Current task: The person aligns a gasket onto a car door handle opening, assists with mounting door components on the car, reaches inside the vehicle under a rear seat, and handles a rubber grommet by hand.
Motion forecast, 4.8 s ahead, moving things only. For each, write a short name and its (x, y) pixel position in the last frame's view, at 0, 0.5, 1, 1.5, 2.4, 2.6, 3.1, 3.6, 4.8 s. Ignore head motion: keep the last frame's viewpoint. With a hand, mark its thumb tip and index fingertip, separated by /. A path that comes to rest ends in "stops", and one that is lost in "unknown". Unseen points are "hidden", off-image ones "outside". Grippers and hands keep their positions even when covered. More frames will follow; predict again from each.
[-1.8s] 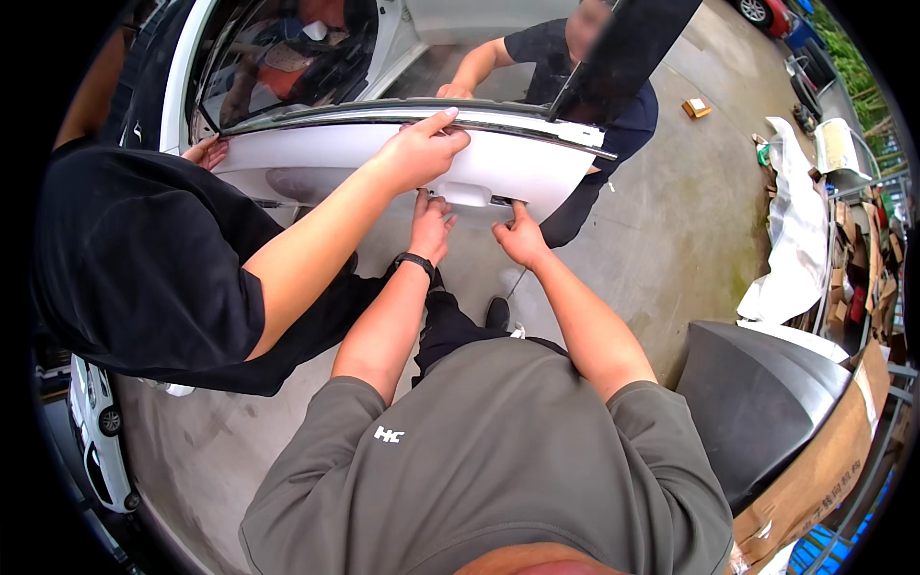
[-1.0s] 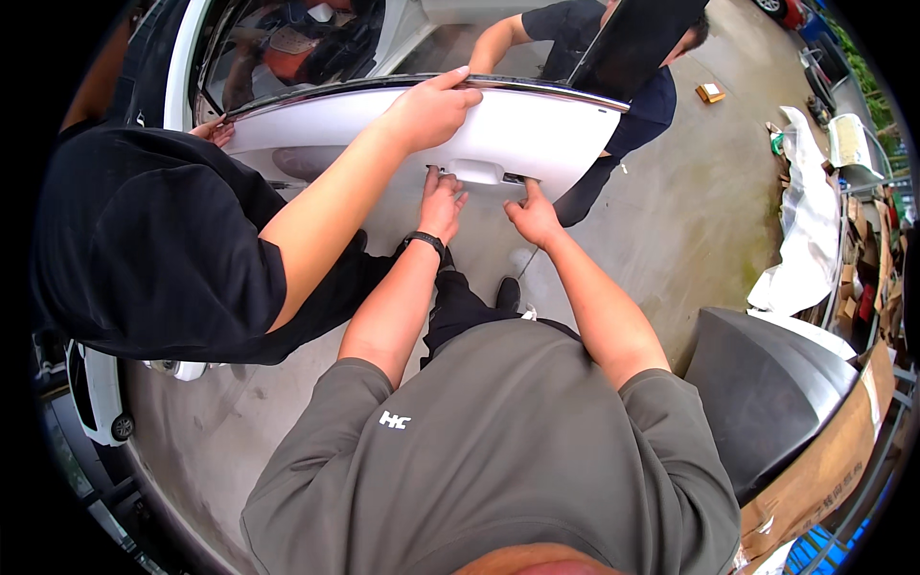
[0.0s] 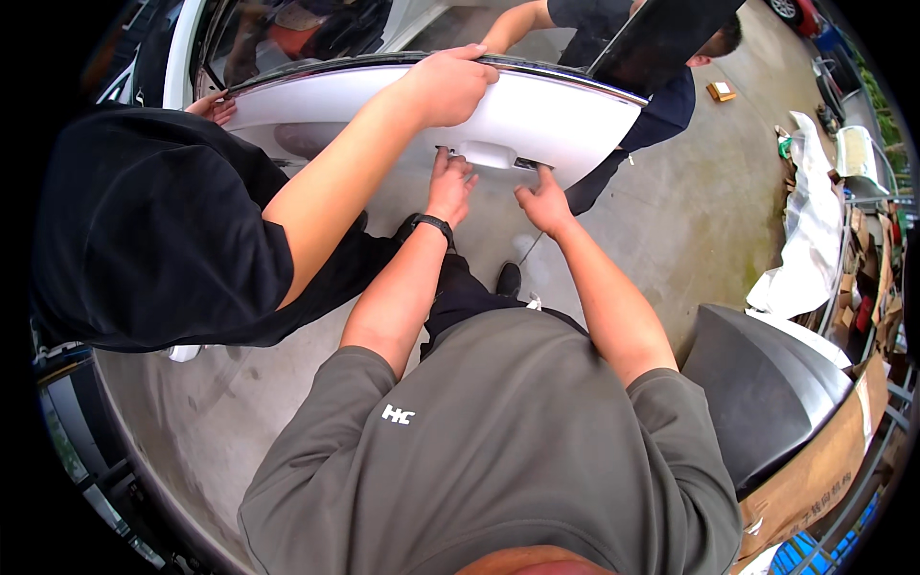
left hand: (464, 162)/(445, 149) (458, 164)/(457, 159) (477, 160)/(477, 152) (426, 173)/(435, 161) (635, 107)/(637, 108) (632, 105)/(633, 107) (629, 100)/(635, 103) (635, 109)/(637, 110) (619, 131)/(606, 121)
right hand: (520, 189)/(542, 160) (512, 191)/(533, 162) (517, 190)/(533, 163) (514, 190)/(530, 161) (513, 188)/(524, 168) (512, 187)/(521, 171) (516, 187)/(526, 170) (514, 188)/(529, 166) (519, 191)/(539, 162)

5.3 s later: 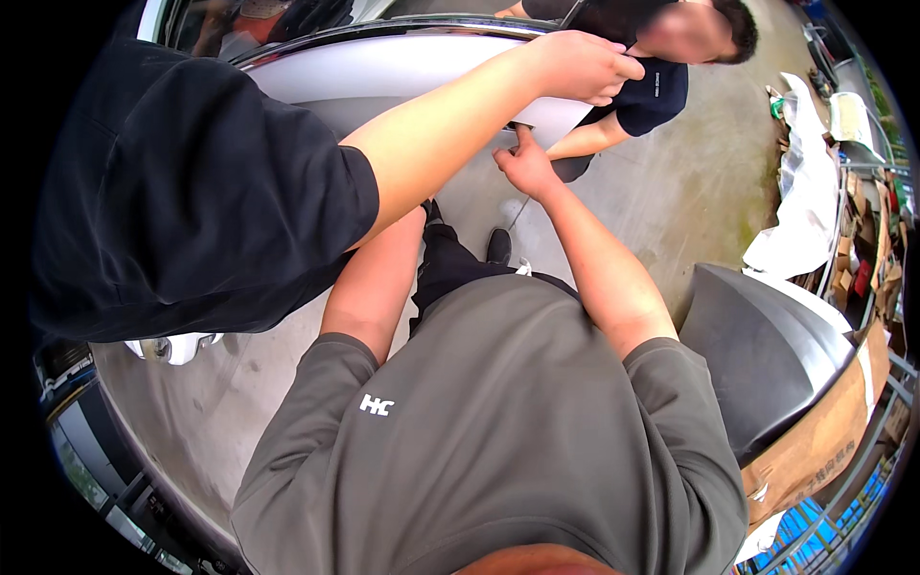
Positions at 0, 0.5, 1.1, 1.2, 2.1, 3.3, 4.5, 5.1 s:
left hand: (613, 69)/(609, 61) (474, 104)/(476, 102) (515, 40)/(535, 36) (533, 40)/(550, 32) (523, 28)/(548, 17) (604, 80)/(604, 83) (596, 85)/(589, 90) (595, 83)/(596, 87)

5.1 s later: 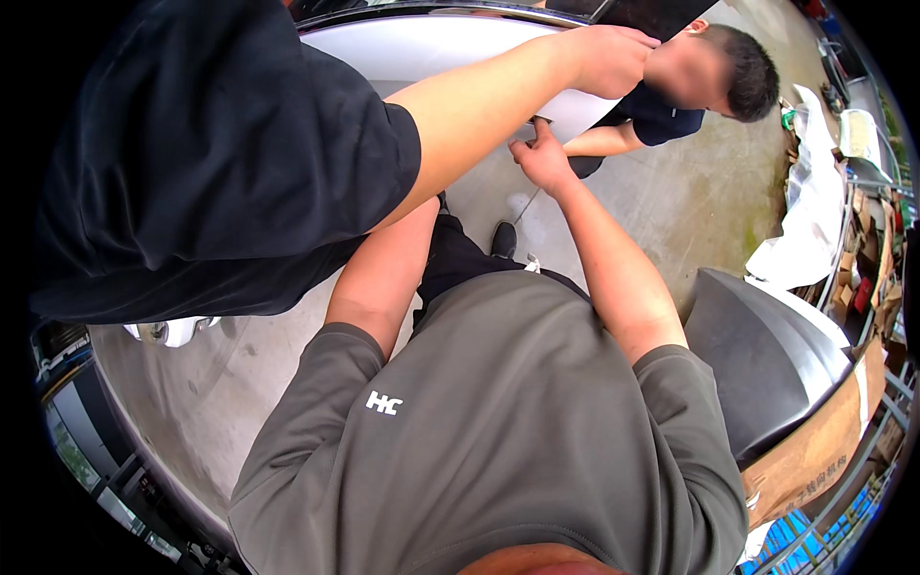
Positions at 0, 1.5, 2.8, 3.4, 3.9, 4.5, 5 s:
left hand: (616, 80)/(617, 84) (438, 143)/(425, 119) (421, 153)/(404, 119) (405, 150)/(404, 132) (407, 153)/(408, 138) (405, 155)/(407, 140) (405, 153)/(405, 128)
right hand: (513, 144)/(532, 122) (515, 166)/(530, 140) (505, 169)/(518, 141) (486, 158)/(491, 140) (488, 155)/(490, 141) (490, 155)/(490, 139) (497, 170)/(503, 144)

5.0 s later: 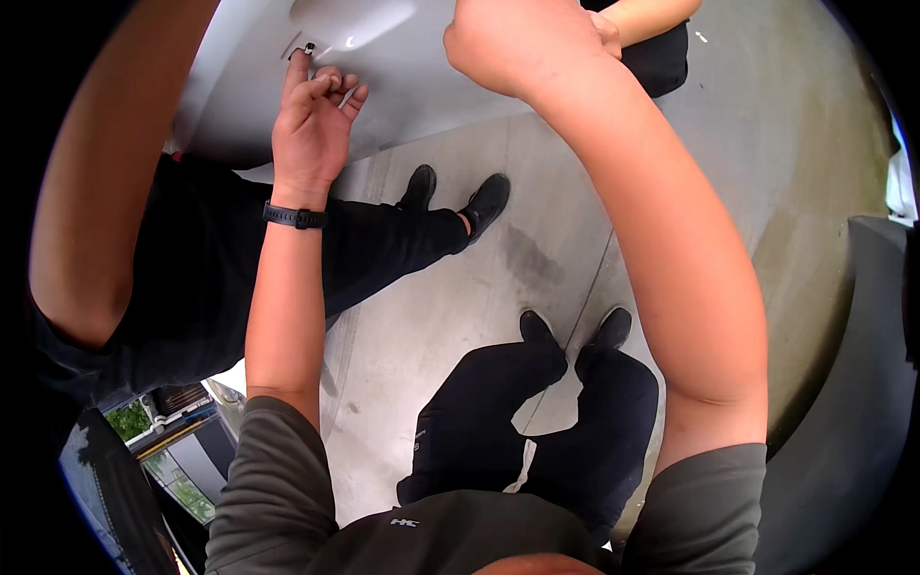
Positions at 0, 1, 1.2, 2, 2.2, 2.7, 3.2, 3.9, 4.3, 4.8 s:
left hand: (321, 78)/(314, 48) (354, 30)/(340, 16) (371, 30)/(342, 14) (368, 31)/(337, 7) (368, 29)/(343, 4) (368, 36)/(348, 1) (365, 39)/(339, 4) (359, 23)/(364, 9) (363, 33)/(349, 0) (362, 31)/outside
right hand: (482, 8)/outside outside outside outside outside outside outside outside stops

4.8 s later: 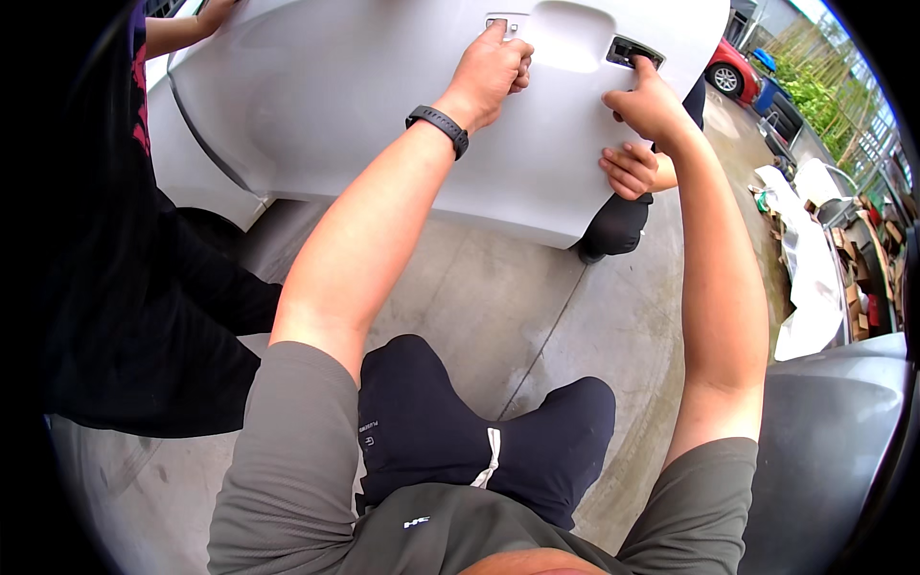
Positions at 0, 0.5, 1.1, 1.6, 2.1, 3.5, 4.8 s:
left hand: (529, 50)/(513, 30) (526, 50)/(521, 40) (519, 41)/(519, 49) (522, 44)/(517, 50) (525, 44)/(513, 50) (500, 28)/(505, 38) (486, 6)/(503, 18)
right hand: (610, 94)/(628, 65) (610, 94)/(630, 62) (608, 94)/(624, 62) (613, 94)/(635, 65) (614, 94)/(634, 64) (535, 159)/(554, 130) (518, 354)/(515, 356)

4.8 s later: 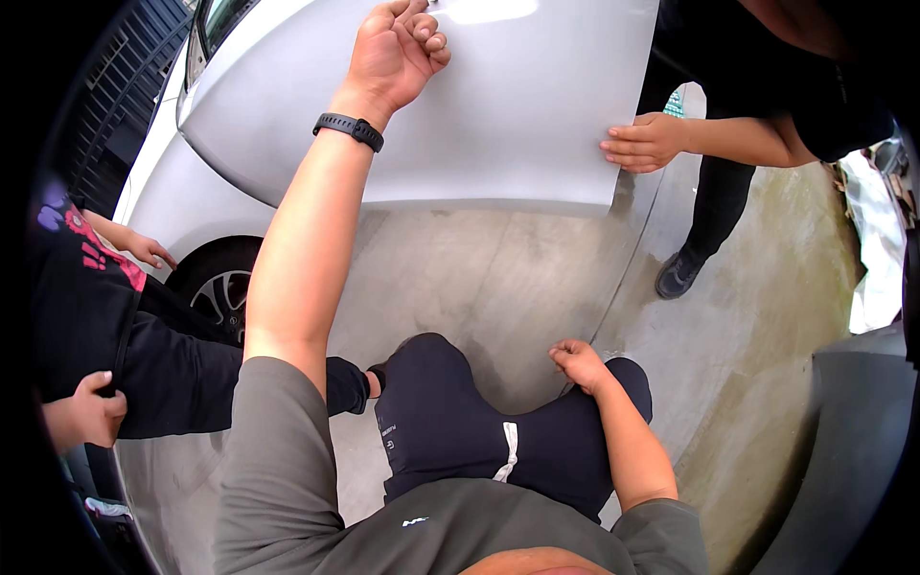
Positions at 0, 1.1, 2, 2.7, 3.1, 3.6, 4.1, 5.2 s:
left hand: (403, 4)/(424, 9) (433, 17)/(445, 22) (452, 23)/(458, 22) (454, 27)/(461, 27) (454, 25)/(449, 31) (451, 33)/(456, 31) (443, 33)/(442, 37) (435, 32)/(425, 32)
right hand: (552, 354)/(551, 356) (562, 351)/(561, 355) (558, 348)/(560, 354) (557, 345)/(554, 352) (555, 347)/(554, 351) (555, 347)/(555, 355) (548, 362)/(543, 371) (496, 497)/(485, 499)

